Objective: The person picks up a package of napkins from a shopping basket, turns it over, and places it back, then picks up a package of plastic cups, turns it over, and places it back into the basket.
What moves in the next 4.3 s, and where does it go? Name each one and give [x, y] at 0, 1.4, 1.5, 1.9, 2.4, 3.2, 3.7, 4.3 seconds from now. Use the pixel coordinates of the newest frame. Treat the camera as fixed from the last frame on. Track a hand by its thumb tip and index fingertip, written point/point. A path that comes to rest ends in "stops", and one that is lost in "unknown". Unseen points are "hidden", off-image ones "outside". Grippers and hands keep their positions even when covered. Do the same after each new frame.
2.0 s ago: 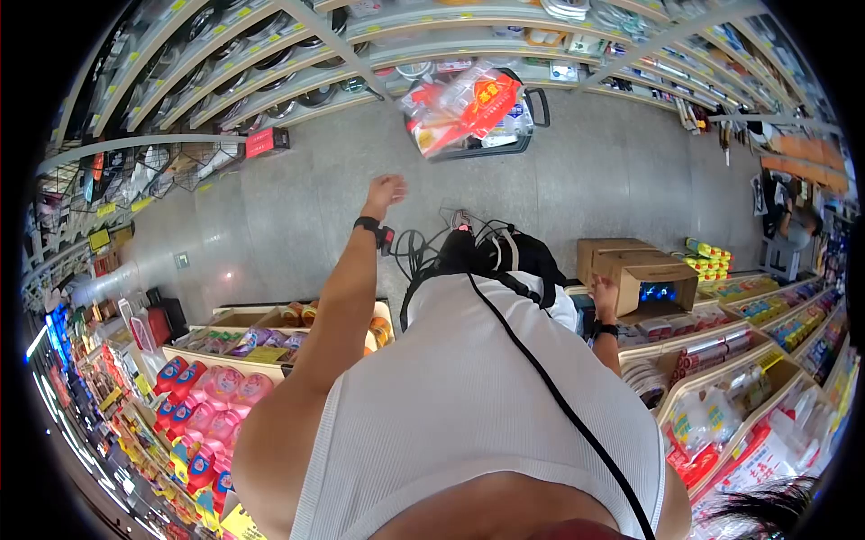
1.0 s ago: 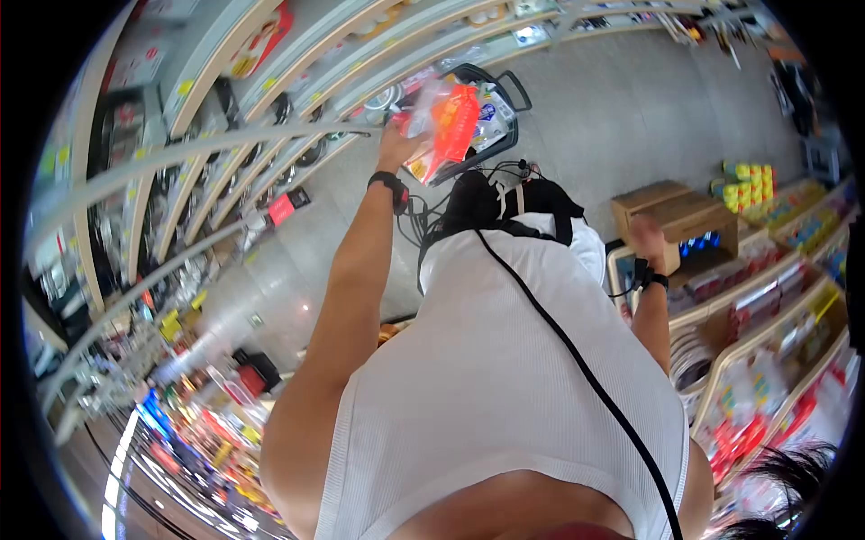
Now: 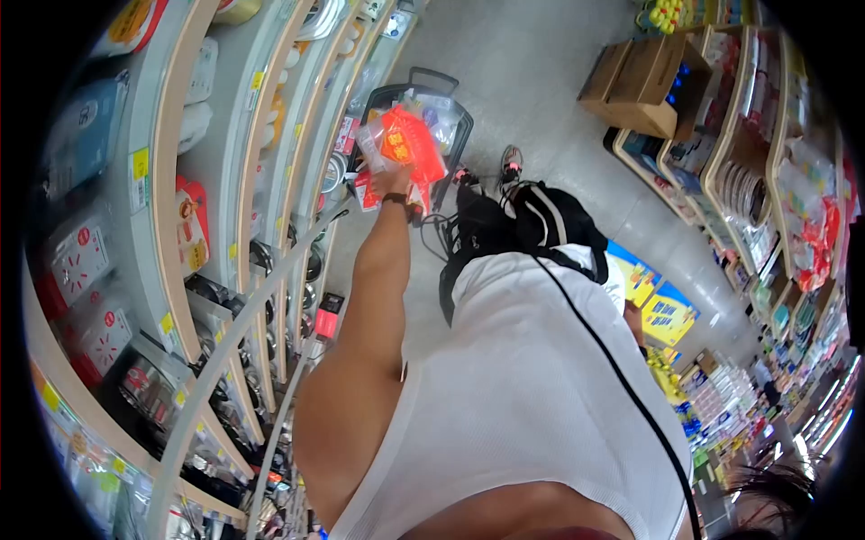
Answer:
red and clear tableware package with yellow lettering: [400, 146] [400, 77] [472, 67] [636, 176] [642, 144] [622, 142] [610, 141] [572, 137]
left hand: [413, 161]/[368, 177] [405, 118]/[390, 95] [474, 111]/[458, 70] [597, 153]/[599, 134] [640, 182]/[632, 138] [621, 165]/[609, 132] [608, 161]/[586, 123] [563, 162]/[538, 128]
right hand: [620, 296]/[621, 291] [633, 167]/[633, 169] [650, 157]/[657, 148] [696, 234]/[710, 174] [686, 194]/[684, 171] [666, 193]/[662, 172] [655, 182]/[648, 165] [622, 168]/[612, 159]

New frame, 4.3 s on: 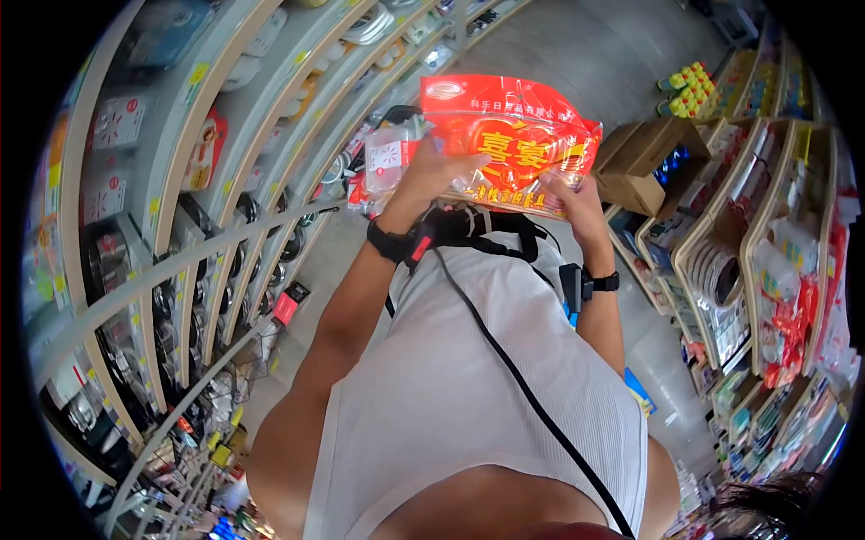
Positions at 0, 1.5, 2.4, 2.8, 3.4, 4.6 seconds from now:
red and clear tableware package with yellow lettering: [511, 148] [455, 84] [452, 106] [403, 194] [390, 275] [442, 281]
left hand: [486, 154]/[476, 130] [440, 99]/[430, 100] [446, 132]/[435, 131] [392, 225]/[385, 214] [379, 305]/[377, 294] [433, 309]/[423, 297]
right hand: [544, 173]/[541, 169] [494, 73]/[486, 74] [481, 88]/[469, 86] [433, 170]/[426, 165] [426, 259]/[421, 242] [480, 277]/[469, 254]

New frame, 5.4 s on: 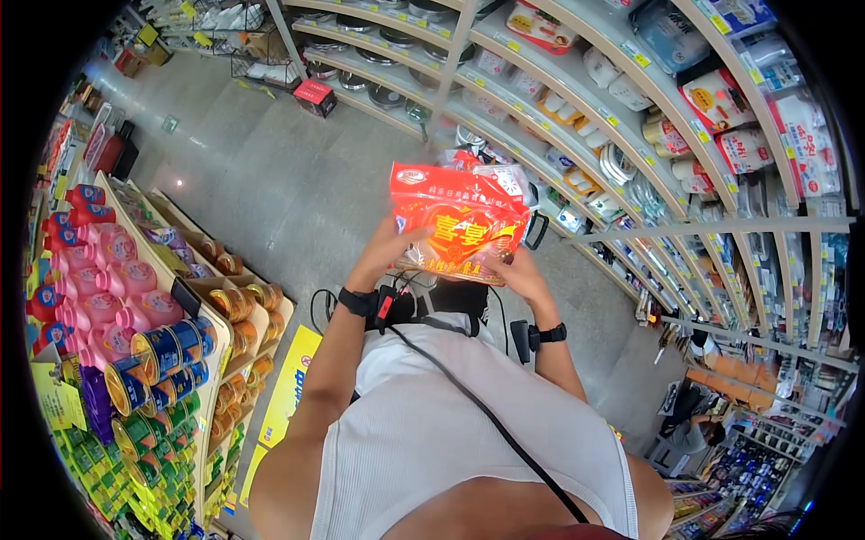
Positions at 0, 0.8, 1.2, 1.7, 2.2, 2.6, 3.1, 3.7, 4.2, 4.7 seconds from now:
red and clear tableware package with yellow lettering: [457, 224] [461, 225] [457, 225] [452, 223] [458, 228] [455, 228] [464, 242] [532, 247] [573, 215] [561, 234]
left hand: [431, 225]/[428, 210] [437, 225]/[436, 214] [432, 223]/[431, 215] [428, 231]/[425, 217] [431, 236]/[430, 220] [425, 234]/[423, 216] [441, 247]/[438, 216] [513, 245]/[548, 228] [553, 207]/[586, 185] [527, 179]/[543, 173]
right hand: [483, 255]/[485, 243] [485, 258]/[487, 249] [481, 255]/[483, 247] [475, 255]/[478, 242] [476, 263]/[481, 245] [472, 269]/[476, 248] [493, 264]/[493, 268] [545, 243]/[532, 238] [580, 220]/[576, 215] [573, 239]/[573, 239]

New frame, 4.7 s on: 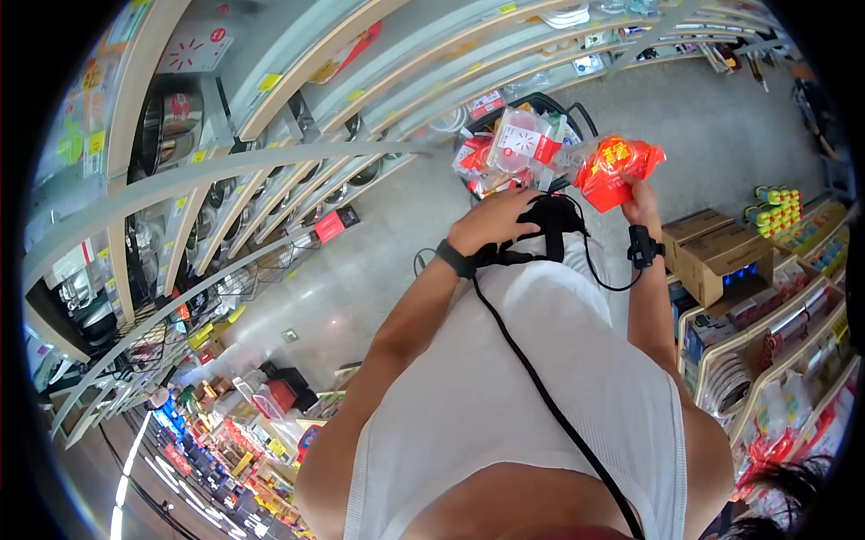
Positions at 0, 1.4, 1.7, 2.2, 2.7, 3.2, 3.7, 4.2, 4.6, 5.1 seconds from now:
red and clear tableware package with yellow lettering: [608, 169] [530, 137] [470, 86] [482, 89] stops
left hand: [535, 225]/[539, 190] [401, 242]/[395, 227] [389, 271]/[385, 258] [405, 201]/[405, 186] [461, 198]/[465, 182] [403, 226]/[398, 216] [395, 249]/[393, 241] [416, 217]/[413, 207] [414, 212]/[414, 198] [410, 231]/[408, 223]
right hand: [622, 166]/[621, 157] [538, 136]/[538, 134] [458, 99]/[460, 91] [559, 186]/[555, 179] [598, 265]/[596, 261] [551, 190]/[553, 190] [529, 189]/[531, 190] [540, 156]/[533, 154] [548, 162]/[545, 168] [549, 162]/[551, 167]

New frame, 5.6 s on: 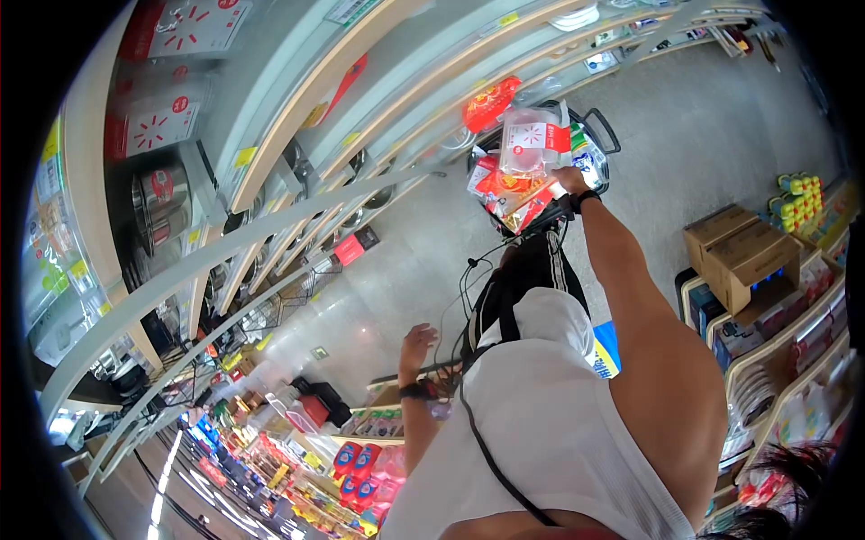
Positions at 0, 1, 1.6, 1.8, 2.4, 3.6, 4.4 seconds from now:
clear plastic cup package with red and white label: [532, 140] [508, 228] [497, 360] [514, 394] [597, 490] [640, 471] [659, 463]
left hand: [428, 333]/[430, 320] [438, 260]/[435, 247] [497, 291]/[500, 252] [506, 306]/[504, 273] [576, 391]/[579, 354] [624, 401]/[627, 373] [636, 402]/[647, 372]
right hand: [548, 171]/[550, 170] [528, 206]/[522, 200] [550, 335]/[543, 330] [565, 362]/[557, 359] [666, 421]/[667, 418] [664, 407]/[676, 389] [665, 434]/[679, 417]

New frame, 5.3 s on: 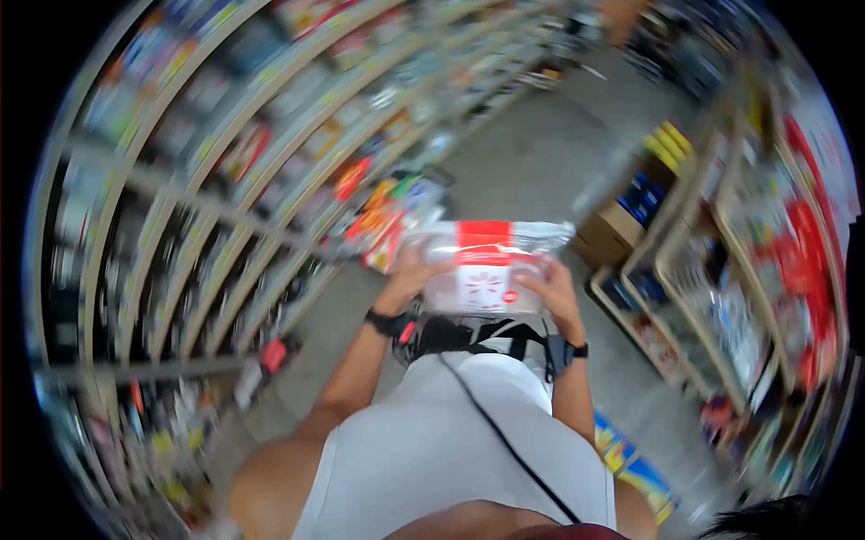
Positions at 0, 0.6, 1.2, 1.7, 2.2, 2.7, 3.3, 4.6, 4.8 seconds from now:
clear plastic cup package with red and white label: [485, 267] [412, 269] [321, 266] [298, 239] [309, 220] [320, 221] [322, 224] hidden hidden
left hand: [452, 263]/[442, 234] [412, 284]/[393, 261] [311, 279]/[298, 258] [262, 296]/[254, 281] [236, 277]/[233, 266] [229, 269]/[233, 259] [229, 283]/[233, 277] [248, 254]/[252, 247] [249, 244]/[254, 236]
right hand: [519, 275]/[526, 258] [476, 237]/[457, 267] [338, 239]/[340, 251] [307, 232]/[308, 234] [313, 218]/[315, 219] [319, 222]/[328, 227] [320, 219]/[331, 222] [335, 210]/[336, 216] [355, 211]/[354, 215]

